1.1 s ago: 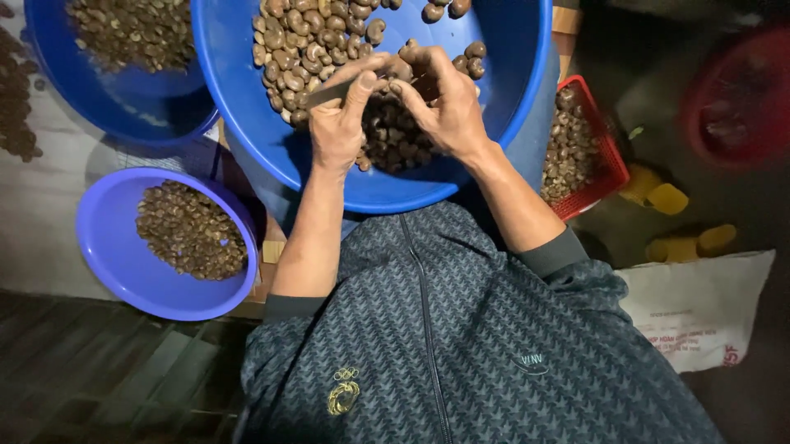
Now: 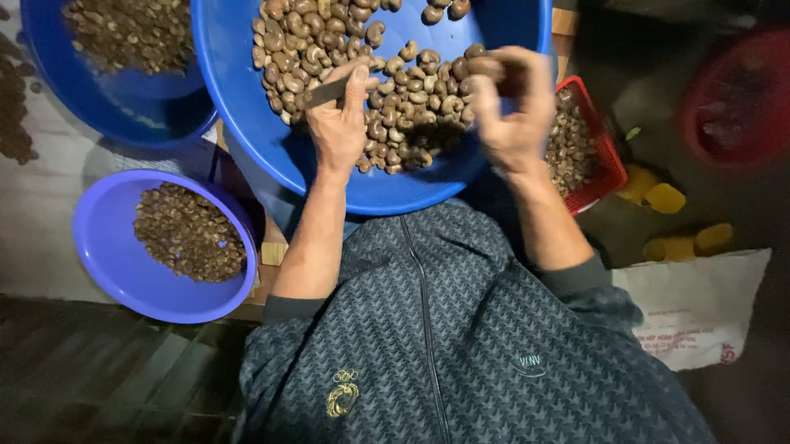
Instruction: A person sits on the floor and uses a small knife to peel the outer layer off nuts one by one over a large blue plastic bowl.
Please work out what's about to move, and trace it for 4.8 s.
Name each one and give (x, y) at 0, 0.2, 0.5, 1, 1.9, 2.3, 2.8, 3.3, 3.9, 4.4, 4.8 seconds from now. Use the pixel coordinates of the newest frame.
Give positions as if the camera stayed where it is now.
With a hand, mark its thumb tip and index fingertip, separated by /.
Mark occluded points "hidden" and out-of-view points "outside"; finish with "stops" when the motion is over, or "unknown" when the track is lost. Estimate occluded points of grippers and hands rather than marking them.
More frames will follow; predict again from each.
small knife: (332, 90) (339, 93) (341, 99) (348, 97) (335, 98) (326, 97) stops
brown cashew nut: (484, 68) (582, 87) (580, 154) hidden hidden hidden hidden hidden hidden hidden hidden
brown cashew nut: hidden hidden hidden hidden (427, 59) (369, 58) (376, 64) (374, 69) (375, 70) (377, 65) (375, 72)
left hand: (362, 76)/(365, 62) (369, 78)/(372, 65) (377, 85)/(377, 68) (377, 87)/(376, 68) (365, 89)/(356, 64) (357, 83)/(357, 61) stops
right hand: (477, 80)/(492, 57) (570, 94)/(586, 80) (567, 146)/(577, 141) (521, 83)/(526, 57) (422, 75)/(428, 59) (374, 74)/(362, 40) (375, 84)/(376, 48) (370, 87)/(380, 55) (367, 88)/(375, 55) (371, 84)/(375, 55) (370, 91)/(377, 60)

